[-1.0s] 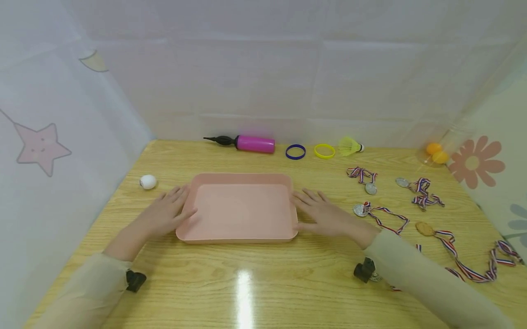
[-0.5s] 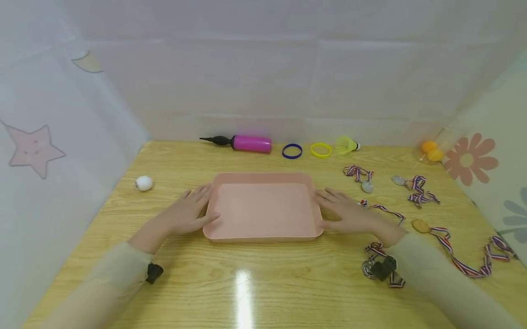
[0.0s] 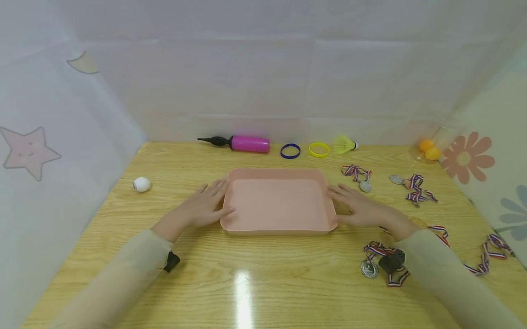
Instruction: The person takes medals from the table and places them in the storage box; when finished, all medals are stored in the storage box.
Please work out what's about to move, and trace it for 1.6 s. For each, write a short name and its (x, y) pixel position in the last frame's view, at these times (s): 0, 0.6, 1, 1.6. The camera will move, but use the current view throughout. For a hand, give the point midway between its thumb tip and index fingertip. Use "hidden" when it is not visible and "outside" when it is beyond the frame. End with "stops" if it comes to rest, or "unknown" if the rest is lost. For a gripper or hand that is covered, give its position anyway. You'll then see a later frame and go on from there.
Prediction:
right hand: (322, 204) (325, 203) (344, 182) (358, 187)

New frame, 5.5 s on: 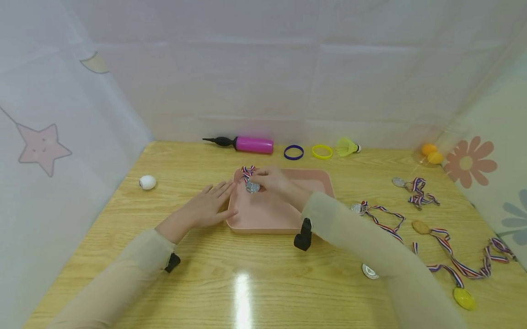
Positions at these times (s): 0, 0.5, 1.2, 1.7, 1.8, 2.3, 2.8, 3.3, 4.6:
silver medal with striped ribbon: (253, 187) (247, 216) (239, 222) stops
right hand: (242, 179) (241, 210) (235, 216) (236, 217) (236, 217) (248, 200) (297, 181) (343, 188) (356, 209)

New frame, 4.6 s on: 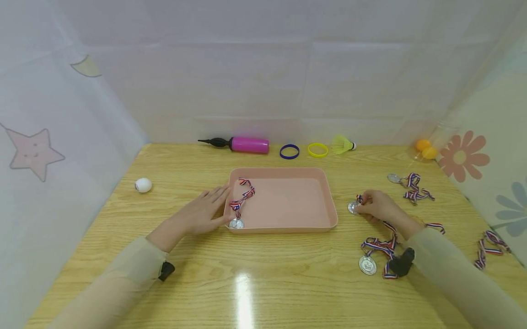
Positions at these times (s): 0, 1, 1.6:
silver medal with striped ribbon: (355, 207) (381, 168) (391, 144)
right hand: (352, 206) (378, 164) (387, 137)

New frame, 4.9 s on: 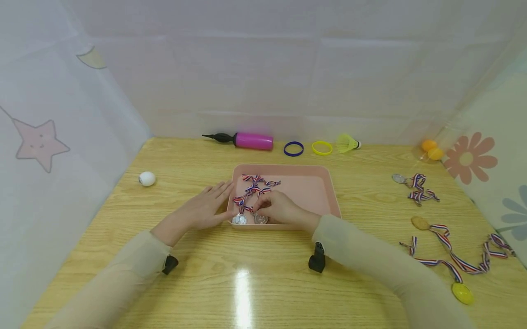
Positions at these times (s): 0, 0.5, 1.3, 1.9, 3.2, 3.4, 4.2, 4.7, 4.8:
right hand: (248, 213) (247, 213) (247, 219) (260, 204) (394, 165) (395, 173) (392, 184) (399, 179) (400, 178)

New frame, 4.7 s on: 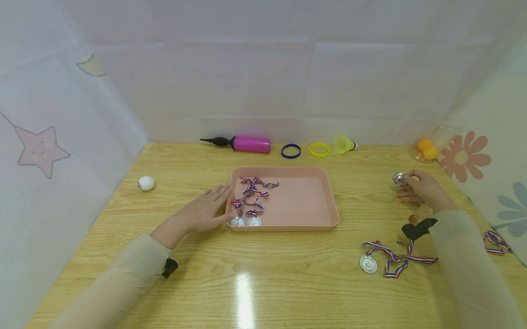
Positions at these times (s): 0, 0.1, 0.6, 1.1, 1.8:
silver medal with striped ribbon: (399, 179) (401, 178) (403, 173) (411, 160) (402, 137)
right hand: (395, 179) (396, 177) (398, 169) (408, 151) (396, 122)

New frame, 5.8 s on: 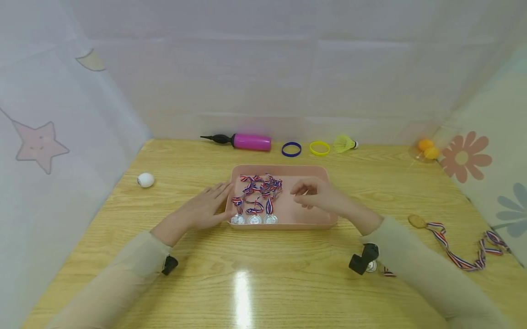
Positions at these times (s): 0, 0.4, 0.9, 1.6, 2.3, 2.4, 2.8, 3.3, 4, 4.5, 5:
silver medal with striped ribbon: (371, 265) (371, 265) (371, 265) (369, 259) (367, 250) (367, 249) (368, 247) (403, 207) (417, 155) (405, 151) (412, 150)
gold medal with striped ribbon: (461, 288) (461, 288) (461, 288) (461, 288) (461, 288) (461, 288) (461, 288) (451, 284) (398, 235) (369, 212) (369, 211)
right hand: (286, 197) (327, 203) (357, 244) (362, 255) (357, 251) (356, 250) (354, 241) (390, 195) (408, 141) (397, 136) (406, 136)

